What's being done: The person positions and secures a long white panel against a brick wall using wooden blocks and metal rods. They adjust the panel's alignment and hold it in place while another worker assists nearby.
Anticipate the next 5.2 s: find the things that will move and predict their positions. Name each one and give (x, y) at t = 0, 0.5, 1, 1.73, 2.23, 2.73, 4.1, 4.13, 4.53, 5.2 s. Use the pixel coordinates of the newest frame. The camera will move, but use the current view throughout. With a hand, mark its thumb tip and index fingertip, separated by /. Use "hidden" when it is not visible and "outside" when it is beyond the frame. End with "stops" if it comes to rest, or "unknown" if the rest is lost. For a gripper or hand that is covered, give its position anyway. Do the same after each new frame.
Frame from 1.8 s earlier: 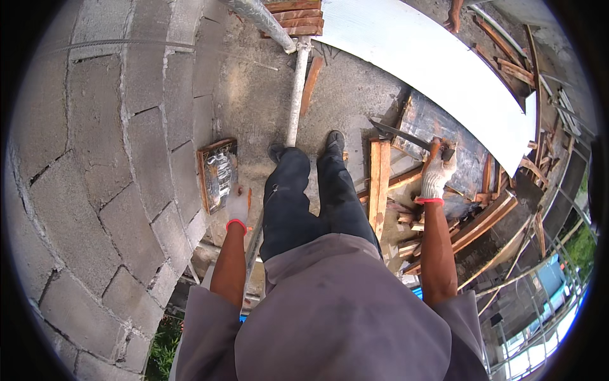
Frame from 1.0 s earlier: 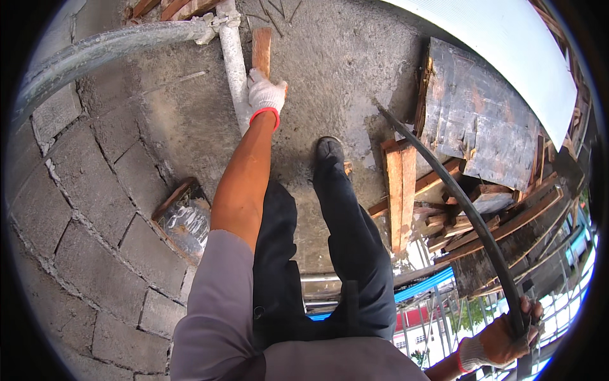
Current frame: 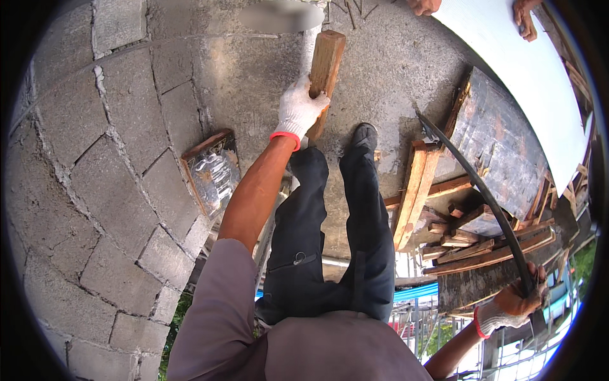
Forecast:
dark metal crowbar: (487, 195) (498, 209) (478, 264) (488, 297) (501, 274) (504, 260) (474, 266) (474, 267) (482, 268) (477, 243)
short wooden block: (323, 84) (239, 202) stops
left hand: (323, 94)/(309, 85) (240, 211)/(232, 212) (128, 245)/(146, 232) unknown
right hand: (542, 295)/(542, 272) (533, 261)/(541, 254) (473, 277)/(479, 275) (486, 306)/(494, 298) (504, 289)/(505, 276) (502, 288)/(502, 278) (472, 286)/(470, 278) (473, 286)/(471, 278) (482, 285)/(480, 275) (485, 277)/(485, 276)

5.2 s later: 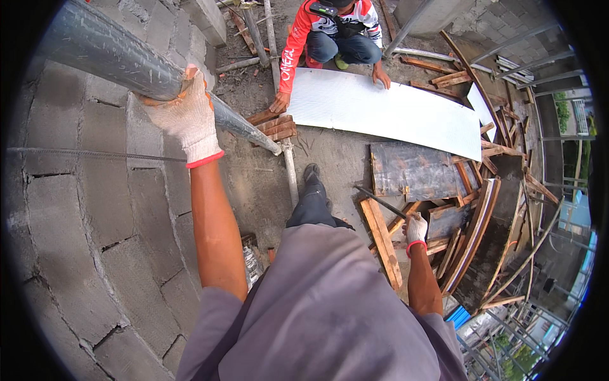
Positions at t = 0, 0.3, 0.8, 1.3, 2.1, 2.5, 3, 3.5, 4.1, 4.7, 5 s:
dark metal crowbar: (385, 204) (385, 204) (387, 204) (388, 209) (383, 216) (376, 218) (375, 211) (372, 213) (371, 214) (388, 205) (398, 198)
left hand: (190, 69)/(149, 75) (186, 69)/(152, 75) (165, 72)/(165, 73) (163, 76)/(137, 76) (174, 71)/(152, 67) (182, 69)/(158, 70) (195, 72)/(142, 73) (192, 71)/(143, 72) (200, 67)/(146, 70) (177, 78)/(147, 77) (158, 88)/(131, 82)
right hand: (408, 215)/(407, 215) (405, 214)/(403, 214) (406, 215)/(404, 213) (403, 225)/(400, 222) (395, 235)/(393, 232) (385, 240)/(385, 238) (388, 228)/(386, 225) (381, 228)/(381, 227) (379, 234)/(379, 232) (408, 219)/(409, 218) (418, 211)/(416, 208)

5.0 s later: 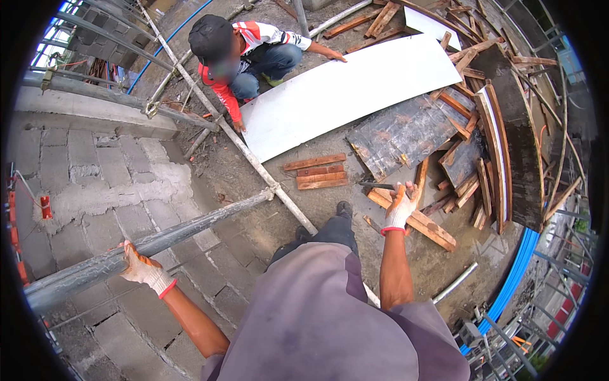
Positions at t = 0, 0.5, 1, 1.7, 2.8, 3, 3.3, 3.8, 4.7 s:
dark metal crowbar: (383, 186) (386, 177) (371, 172) (301, 162) (277, 202) (283, 208) (286, 211) (302, 201) (295, 187)
left hand: (126, 242)/(111, 249) (122, 247)/(112, 248) (126, 248)/(114, 253) (131, 248)/(121, 259) (131, 253)/(129, 250) (131, 247)/(129, 239) (132, 239)/(132, 227) (128, 239)/(133, 221) (113, 257)/(120, 238)
right hand: (410, 187)/(408, 184) (406, 172)/(406, 171) (374, 156)/(373, 145) (282, 154)/(274, 149) (271, 203)/(271, 203) (278, 208)/(274, 205) (280, 208)/(275, 197) (290, 193)/(287, 183) (279, 189)/(277, 180)

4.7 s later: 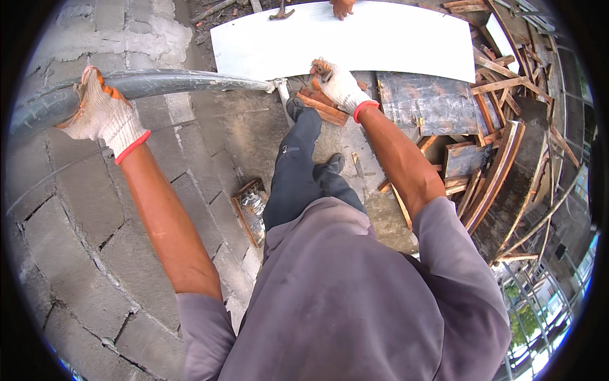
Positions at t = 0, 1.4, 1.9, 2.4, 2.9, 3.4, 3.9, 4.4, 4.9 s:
dark metal crowbar: (328, 86) (340, 92) (317, 78) (316, 92) (329, 100) (334, 102) (342, 122) (348, 83) (362, 73)
left hand: (62, 109)/(81, 83) (85, 89)/(74, 99) (70, 126)/(60, 128) (150, 137)/(145, 139) (267, 92)/(273, 92) (298, 76)/(302, 83) (301, 103)/(306, 109) (326, 49)/(329, 57) (364, 48)/(363, 57)
right hand: (310, 79)/(310, 69) (320, 61)/(322, 58) (273, 65)/(277, 62) (268, 92)/(272, 85) (284, 99)/(288, 90) (285, 104)/(286, 101) (299, 145)/(299, 134) (310, 69)/(310, 64) (331, 60)/(336, 57)

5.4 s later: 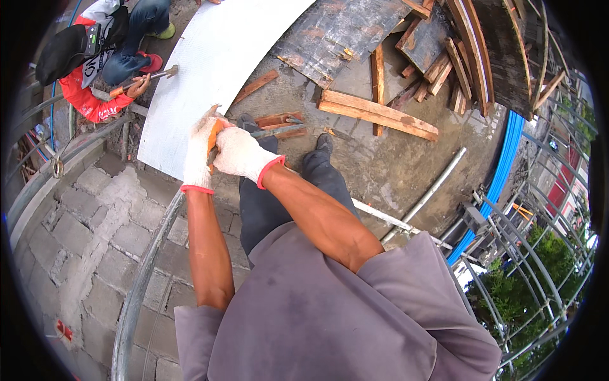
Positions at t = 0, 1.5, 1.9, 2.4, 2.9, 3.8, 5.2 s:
dark metal crowbar: (259, 134) (264, 131) (272, 147) (264, 126) (239, 65) (347, 85) (340, 129)
left hand: (213, 119)/(217, 107) (212, 111)/(212, 119) (219, 143)/(221, 134) (206, 95)/(214, 99) (209, 97)/(221, 95) (338, 95)/(330, 76) (371, 152)/(378, 136)
right hand: (217, 157)/(219, 146) (201, 163)/(209, 141) (227, 189)/(230, 162) (213, 138)/(212, 127) (220, 73)/(225, 69) (378, 48)/(378, 54) (401, 144)/(403, 144)

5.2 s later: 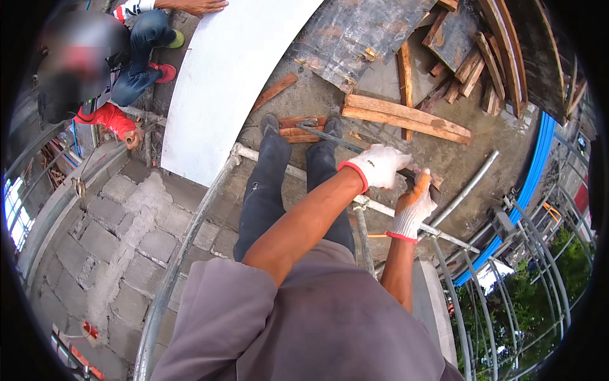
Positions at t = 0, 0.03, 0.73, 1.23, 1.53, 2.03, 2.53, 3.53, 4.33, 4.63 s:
dark metal crowbar: (360, 150) (360, 149) (356, 146) (348, 140) (350, 143) (335, 150) (235, 158) (224, 164) (213, 133) (210, 98)
left hand: (393, 176)/(402, 157) (392, 182)/(400, 167) (412, 185)/(402, 180) (399, 173)/(395, 169) (407, 181)/(392, 177) (390, 196)/(381, 189) (214, 167)/(218, 161) (236, 156)/(226, 146) (220, 119)/(215, 120) (221, 94)/(223, 106)
right hand: (426, 170)/(428, 169) (423, 171)/(428, 168) (433, 151)/(422, 154) (428, 137)/(416, 135) (422, 144)/(409, 147) (402, 162)/(393, 162) (188, 181)/(200, 164) (346, 189)/(344, 186) (411, 228)/(414, 224) (401, 231)/(402, 231)

